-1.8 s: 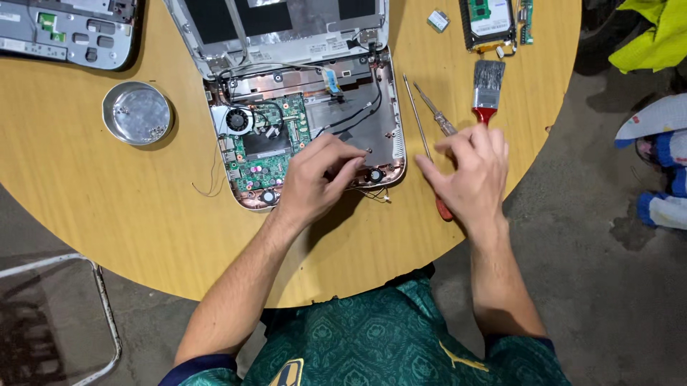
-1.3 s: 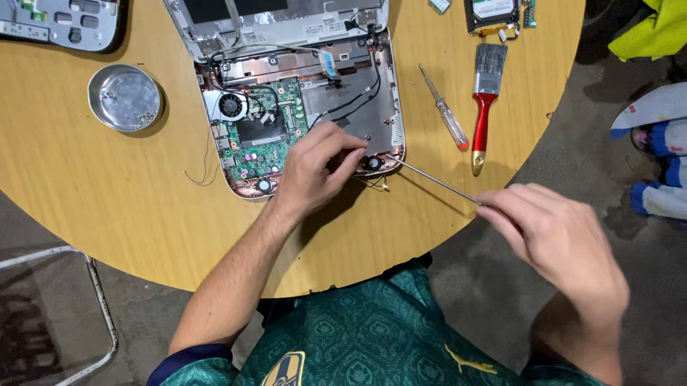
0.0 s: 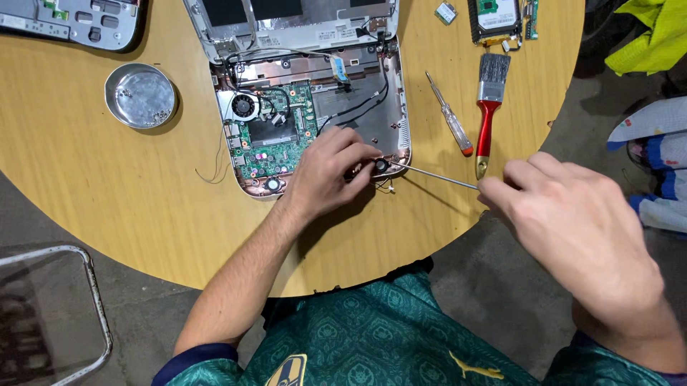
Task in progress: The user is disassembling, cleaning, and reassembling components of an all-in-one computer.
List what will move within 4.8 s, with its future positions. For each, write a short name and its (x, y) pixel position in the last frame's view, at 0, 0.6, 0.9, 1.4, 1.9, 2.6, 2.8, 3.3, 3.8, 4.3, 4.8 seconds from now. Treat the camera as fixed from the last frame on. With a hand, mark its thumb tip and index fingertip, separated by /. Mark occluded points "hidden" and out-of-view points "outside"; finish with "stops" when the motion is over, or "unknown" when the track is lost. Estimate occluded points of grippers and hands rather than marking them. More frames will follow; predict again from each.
long orange-handled screwdriver: (470, 187) (460, 185) (459, 185) (468, 185) (469, 187) (509, 187) (500, 184) (476, 182) (449, 180) (444, 192) (444, 192)
narrow L-shaped green circuit board: (531, 17) (531, 17) (531, 17) (531, 17) (531, 17) (531, 17) (531, 17) (531, 17) (531, 17) (531, 17) outside
left hand: (371, 162)/(375, 153) (376, 174)/(380, 159) (385, 171)/(375, 162) (380, 165)/(375, 162) (385, 165)/(383, 159) (375, 157)/(376, 150) (366, 158)/(371, 151) (373, 164)/(373, 160) (379, 162)/(380, 159) (384, 154)/(380, 153) (374, 141)/(375, 147)
right hand: (511, 196)/(512, 205) (491, 197)/(492, 198) (489, 197)/(491, 196) (482, 202)/(495, 192) (488, 203)/(496, 196) (513, 201)/(522, 192) (504, 201)/(510, 194) (481, 196)/(486, 192) (449, 205)/(453, 190) (536, 45)/(542, 41) (539, 1)/(552, 2)

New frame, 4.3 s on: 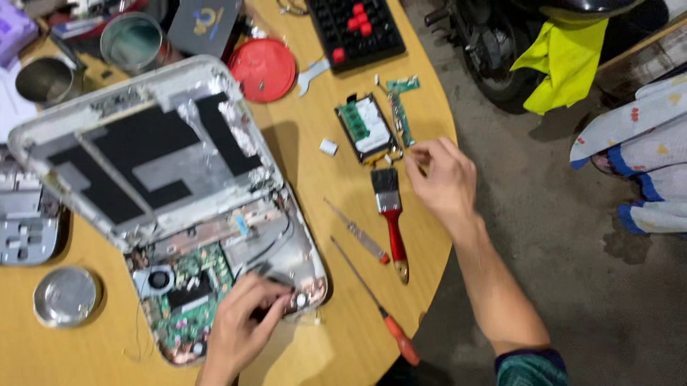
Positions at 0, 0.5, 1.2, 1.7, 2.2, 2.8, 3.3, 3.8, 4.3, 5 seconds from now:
red-handled paintbrush: (392, 220) (392, 220) (392, 220) (392, 220) (387, 216) (311, 218) (283, 234) (302, 230) (286, 252) (327, 213)
narrow L-shaped green circuit board: (399, 109) (406, 97) (283, 302) (246, 376) (224, 311) (265, 259) (259, 265) (261, 255) (260, 243) (258, 240)
left hand: (290, 297)/(287, 295) (284, 280)/(287, 286) (269, 355)/(273, 295) outside/(258, 352) (211, 335)/(238, 312) (246, 267)/(252, 266) (243, 273)/(251, 271) (247, 265)/(252, 264) (247, 256)/(250, 257) (259, 259)/(251, 258)
right hand: (408, 157)/(413, 152) (406, 114)/(417, 113) (327, 321)/(323, 306) (321, 370)/(314, 359) (391, 227)/(386, 228) (287, 218)/(298, 210) (268, 232)/(286, 238) (281, 230)/(296, 230) (270, 265)/(275, 257) (315, 211)/(311, 209)

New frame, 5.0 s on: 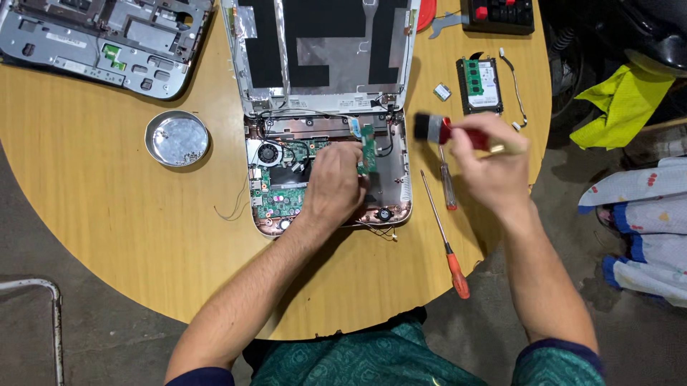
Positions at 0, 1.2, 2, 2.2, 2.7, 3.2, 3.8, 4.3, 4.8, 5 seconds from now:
red-handled paintbrush: (464, 136) (459, 151) (513, 192) (524, 246) (577, 333) (522, 345) (497, 326) (507, 326) (534, 289) (488, 296)
narrow L-shaped green circuit board: (367, 150) (377, 154) (355, 164) (406, 213) (455, 264) (400, 275) (398, 281) (394, 281) (402, 281) (429, 326)
left hand: (355, 170)/(359, 163) (363, 173)/(366, 166) (341, 153)/(370, 152) (401, 210)/(416, 202) (444, 273)/(461, 269) (391, 288)/(409, 280) (388, 295)/(406, 290) (384, 297)/(404, 288) (395, 303)/(405, 309) (423, 338)/(442, 319)
right hand: (455, 130)/(454, 127) (466, 140)/(462, 142) (532, 187)/(523, 186) (552, 253)/(541, 239) (563, 320)/(558, 320) (522, 355)/(508, 341) (486, 324)/(480, 323) (502, 320)/(494, 315) (539, 308)/(534, 285) (433, 328)/(448, 319)

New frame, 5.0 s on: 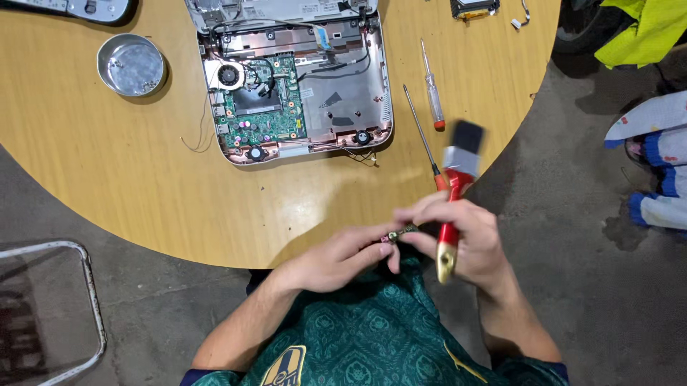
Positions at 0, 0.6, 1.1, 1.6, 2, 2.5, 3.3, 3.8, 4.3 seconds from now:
red-handled paintbrush: (454, 195) (468, 196) (437, 226) (452, 202) (443, 211) (399, 231) (430, 217) (398, 222) (432, 195)
narrow L-shaped green circuit board: (395, 235) (410, 182) (341, 203) (342, 210) (342, 211) (344, 208) (339, 200) (334, 209) (340, 203)
left hand: (390, 248)/(413, 231) (393, 280)/(390, 198) (328, 220)/(330, 204) (326, 226)/(328, 214) (324, 227)/(327, 216) (323, 224)/(327, 213) stops
right hand: (397, 235)/(411, 223) (420, 202)/(450, 217) (482, 275)/(449, 209) (436, 195)/(437, 188) (425, 201)/(424, 195) (382, 230)/(378, 221) (417, 205)/(424, 223) (387, 210)/(403, 220) (426, 185)/(434, 196)

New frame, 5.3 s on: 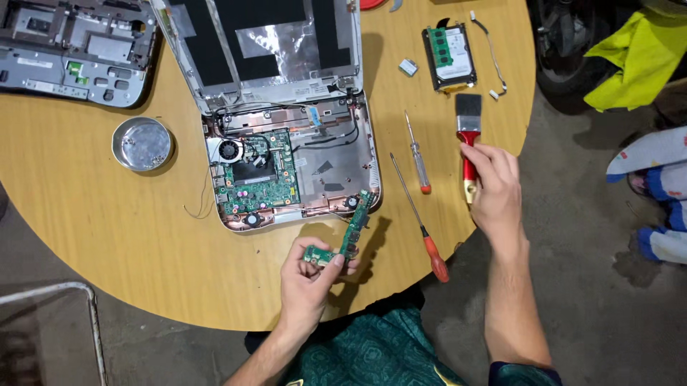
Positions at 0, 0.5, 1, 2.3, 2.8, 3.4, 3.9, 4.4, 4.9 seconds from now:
narrow L-shaped green circuit board: (351, 234) (377, 198) (383, 167) (351, 155) (353, 144) (355, 140) stops
left hand: (341, 259)/(331, 252) (368, 235)/(361, 224) (348, 213)/(359, 182) (287, 147)/(293, 143) (314, 169)/(318, 168) (315, 171)/(317, 164) (343, 172)/(340, 160) (345, 172)/(338, 163) (339, 177)/(340, 158)
right hand: (474, 166)/(465, 145) (368, 253)/(363, 216) (380, 208)/(374, 181) (357, 180)/(355, 162) (360, 174)/(353, 153) (357, 170)/(358, 152) (362, 153)/(352, 134) (362, 151)/(360, 128) (364, 150)/(362, 130)

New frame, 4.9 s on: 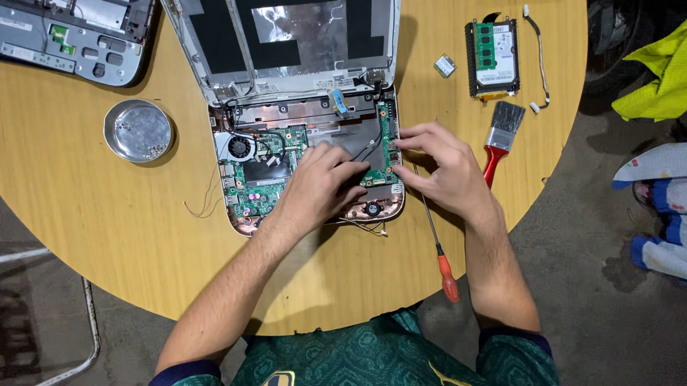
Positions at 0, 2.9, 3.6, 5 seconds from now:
long orange-handled screwdriver: (436, 236) (335, 185) (369, 162) (168, 125)
narrow L-shaped green circuit board: (386, 148) (356, 148) stops
left hand: (361, 188)/(363, 169) outside (102, 136)/(99, 136) (90, 149)/(98, 138)
right hand: (393, 167)/(394, 145) (351, 171)/(323, 169) (374, 151)/(359, 152) (123, 130)/(133, 131)

